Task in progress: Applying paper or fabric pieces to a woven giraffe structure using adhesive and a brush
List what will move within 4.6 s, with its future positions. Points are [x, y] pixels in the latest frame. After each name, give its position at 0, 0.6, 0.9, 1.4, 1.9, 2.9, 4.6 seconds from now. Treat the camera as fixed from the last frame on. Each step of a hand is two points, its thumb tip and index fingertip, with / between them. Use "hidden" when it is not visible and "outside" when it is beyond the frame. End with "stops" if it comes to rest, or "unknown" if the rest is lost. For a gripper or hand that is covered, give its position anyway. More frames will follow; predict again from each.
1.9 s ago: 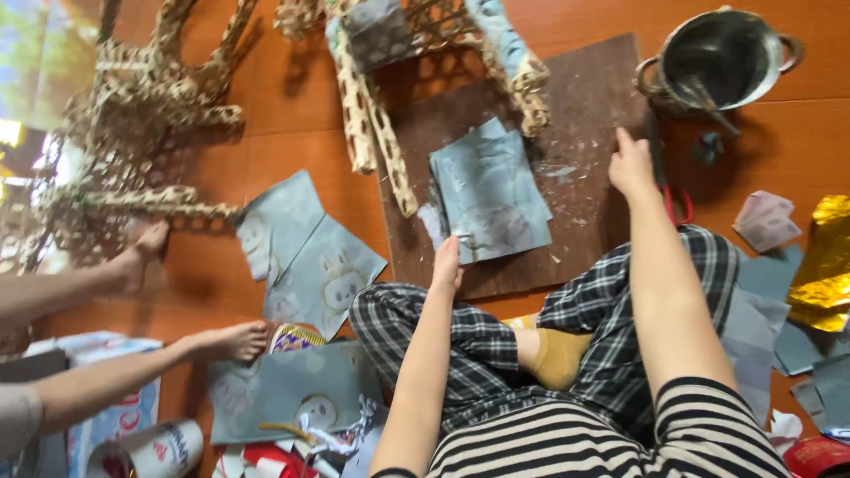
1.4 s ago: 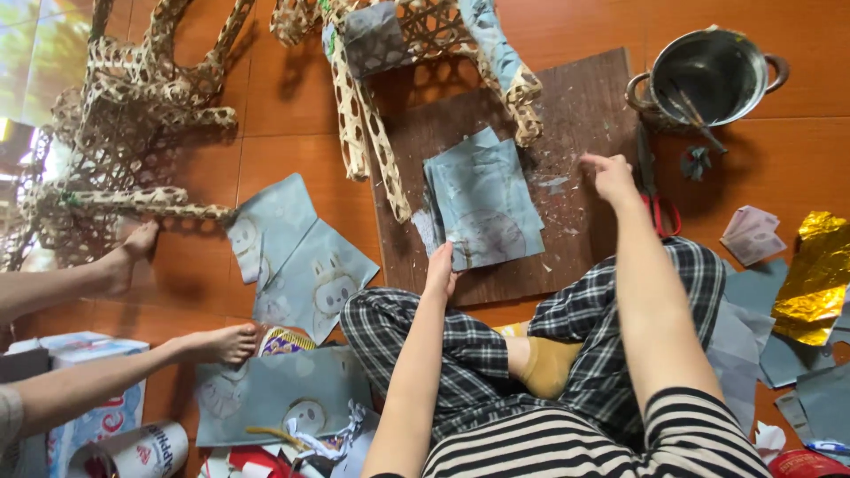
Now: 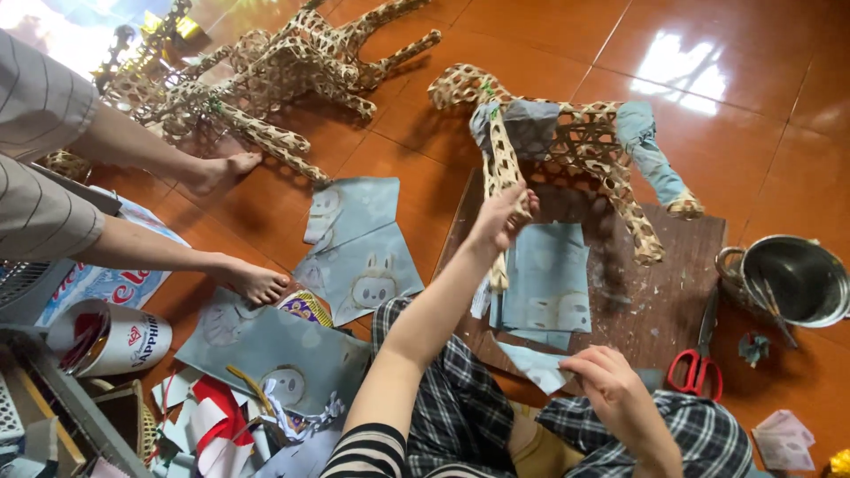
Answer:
woven bamboo giraffe partly covered in blue paper: [558, 133] [559, 193] [563, 200] [563, 200] [563, 200] [554, 197] [539, 190]
blue printed paper sheet: [534, 364] [543, 347] [508, 305] [501, 273] [496, 260] [496, 242] [488, 228]
left hand: [519, 182]/[527, 191] [496, 310]/[504, 316] [469, 278]/[470, 267] [498, 223]/[491, 200] [500, 217]/[502, 196] [499, 217]/[471, 206] [478, 248]/[470, 241]
right hand: [578, 379]/[562, 366] [521, 265]/[527, 268] [496, 231]/[509, 235] [497, 196]/[503, 198] [495, 265]/[507, 224] [519, 278]/[523, 274] [495, 268]/[509, 239]

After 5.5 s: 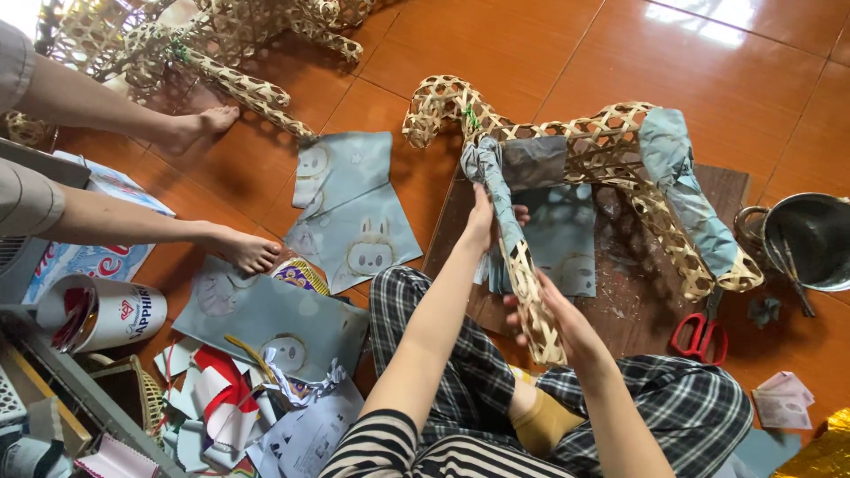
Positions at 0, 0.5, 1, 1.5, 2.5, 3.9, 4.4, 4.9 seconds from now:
woven bamboo giraffe partly covered in blue paper: [568, 153] [574, 147] [469, 7] [450, 110] [448, 104] [465, 115] [453, 118] [453, 118]
blue printed paper sheet: [501, 199] [509, 175] [534, 103] [526, 107] [527, 100] hidden [498, 216] [498, 216]
blue printed paper sheet: [558, 239] [558, 239] [558, 239] [558, 239] [558, 239] [562, 238] [576, 246] [582, 247]
left hand: [476, 183]/[501, 194] [534, 274]/[516, 273] [428, 229]/[459, 215] [499, 205]/[483, 183] [476, 219]/[479, 223] [461, 237]/[486, 247] [526, 282]/[507, 265] [530, 275]/[529, 274]
right hand: [540, 287]/[532, 266] [553, 282]/[546, 246] [584, 288]/[558, 246] [548, 315]/[549, 300] [546, 309]/[547, 295] [531, 283]/[539, 258] [533, 282]/[534, 284] [542, 293]/[538, 280]

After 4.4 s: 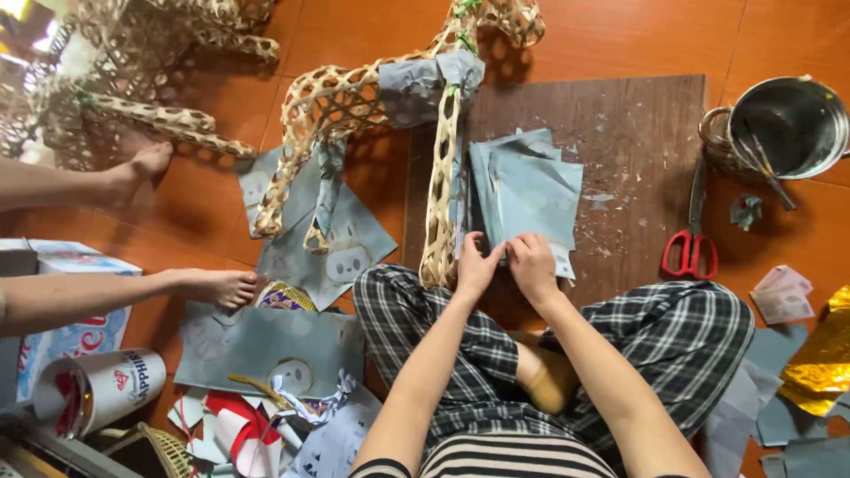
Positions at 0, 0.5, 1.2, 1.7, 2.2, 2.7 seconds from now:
blue printed paper sheet: [534, 202] [554, 192] [507, 243] [518, 247] [542, 216] [555, 206]
thin glue brush: [770, 173] [770, 173] [755, 159] [757, 164] [628, 184] [527, 196]
left hand: [503, 244]/[482, 231] [504, 237]/[504, 235] [498, 240]/[473, 216] [495, 235]/[498, 229] [491, 233]/[496, 228] [482, 241]/[478, 242]
right hand: [508, 244]/[509, 246] [520, 252]/[512, 240] [768, 182]/[777, 183] [755, 179]/[757, 170] [663, 259]/[651, 238] [539, 259]/[536, 223]

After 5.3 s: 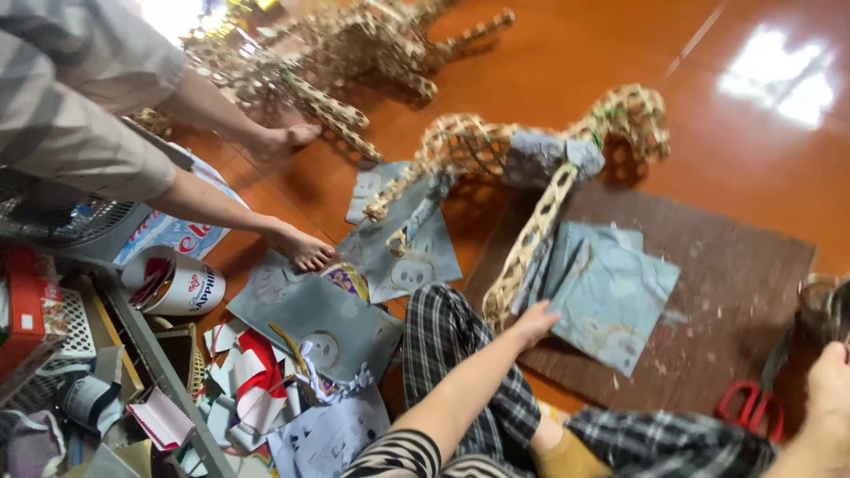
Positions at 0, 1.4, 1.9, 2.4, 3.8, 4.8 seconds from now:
woven bamboo giraffe partly covered in blue paper: [510, 154] [510, 154] [510, 154] [510, 154] [519, 169] [548, 183]
blue printed paper sheet: [614, 299] [594, 314] [601, 312] [596, 314] [596, 399] [573, 254]
thin glue brush: [842, 332] [663, 400] outside outside stops
left hand: [563, 314]/[568, 306] [538, 321]/[540, 318] [544, 323]/[551, 324] [546, 323]/[544, 317] [556, 266]/[555, 258] [527, 222]/[525, 223]
right hand: [842, 342]/[821, 361] [646, 452]/[652, 430] [818, 387]/[827, 376] [700, 339]/[727, 329] [641, 422]/[634, 407] [625, 187]/[627, 199]

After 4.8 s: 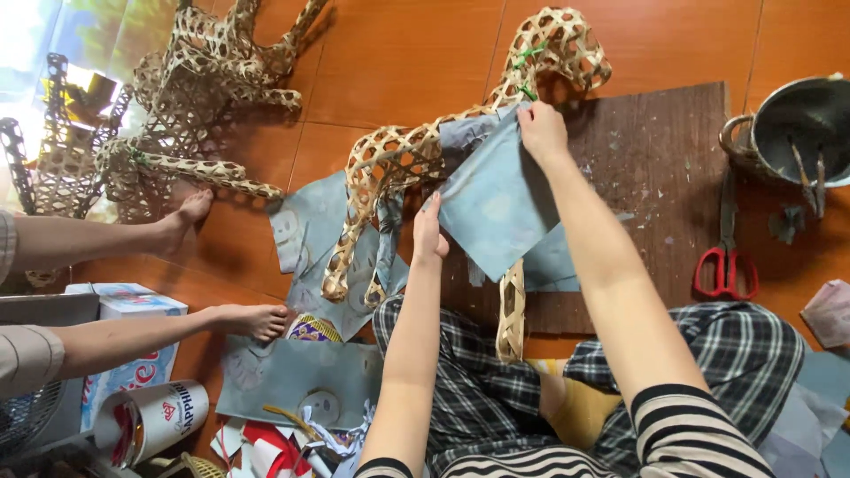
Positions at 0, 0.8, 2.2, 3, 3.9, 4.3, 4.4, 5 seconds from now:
woven bamboo giraffe partly covered in blue paper: [442, 143] [442, 143] [445, 170] [464, 156] [542, 111] [493, 123] [496, 140] [496, 140]
blue printed paper sheet: [498, 199] [489, 196] [510, 212] [511, 185] [591, 148] hidden hidden hidden
thin glue brush: [802, 175] [802, 175] [802, 175] [802, 175] [802, 175] [777, 191] [770, 195] [749, 209]
left hand: [438, 190]/[440, 190] [456, 202]/[455, 203] [531, 182]/[525, 188] [527, 215]/[495, 189] [413, 240]/[405, 221] [455, 235]/[468, 230] [481, 277]/[488, 277] [518, 285]/[485, 269]
right hand: [517, 109]/[525, 120] [486, 153]/[519, 114] [513, 221]/[507, 245] [500, 295]/[507, 281] [657, 194]/[640, 166] [698, 214]/[699, 201] [743, 208]/[758, 182] [755, 232]/[749, 228]

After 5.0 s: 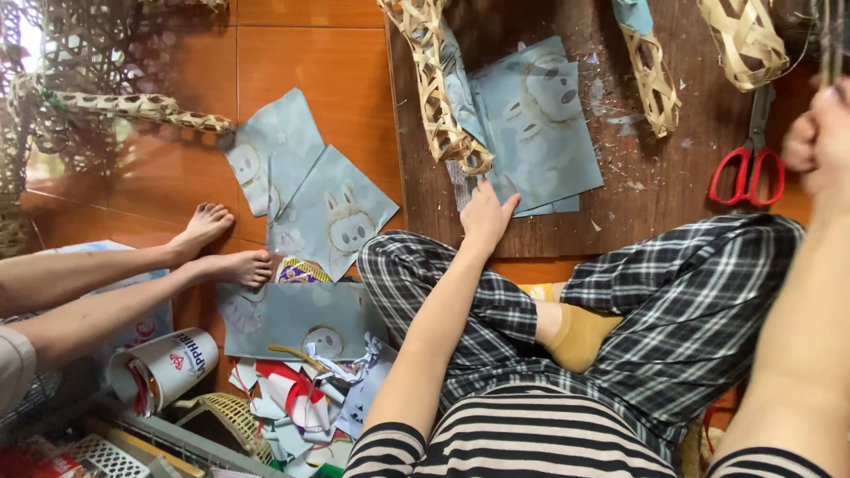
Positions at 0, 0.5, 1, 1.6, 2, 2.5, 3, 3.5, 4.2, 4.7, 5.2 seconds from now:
blue printed paper sheet: [537, 130] [543, 132] [552, 134] [550, 145] [549, 145] [551, 146] [558, 147] [555, 151] [529, 156] [524, 165] [536, 164]
thin glue brush: [826, 53] [648, 46] [516, 166] [540, 141] [564, 225] [592, 118] [562, 112] [627, 179] [575, 109] [585, 215] hidden
left hand: [518, 195]/[481, 180] [494, 200]/[487, 188] [502, 197]/[505, 191] [503, 199]/[507, 191] [503, 196]/[507, 187] [498, 196]/[504, 191] [497, 196]/[502, 192] [494, 199]/[502, 194] [496, 196]/[502, 192] [492, 195]/[501, 188] [504, 197]/[500, 192]
right hand: [828, 89]/[821, 83] [706, 214]/[689, 180] [555, 215]/[534, 183] [570, 198]/[561, 164] [584, 255]/[578, 234] [616, 180]/[613, 135] [580, 173]/[582, 147] [653, 228]/[661, 209] [599, 162]/[601, 137] [634, 235]/[635, 218] unknown

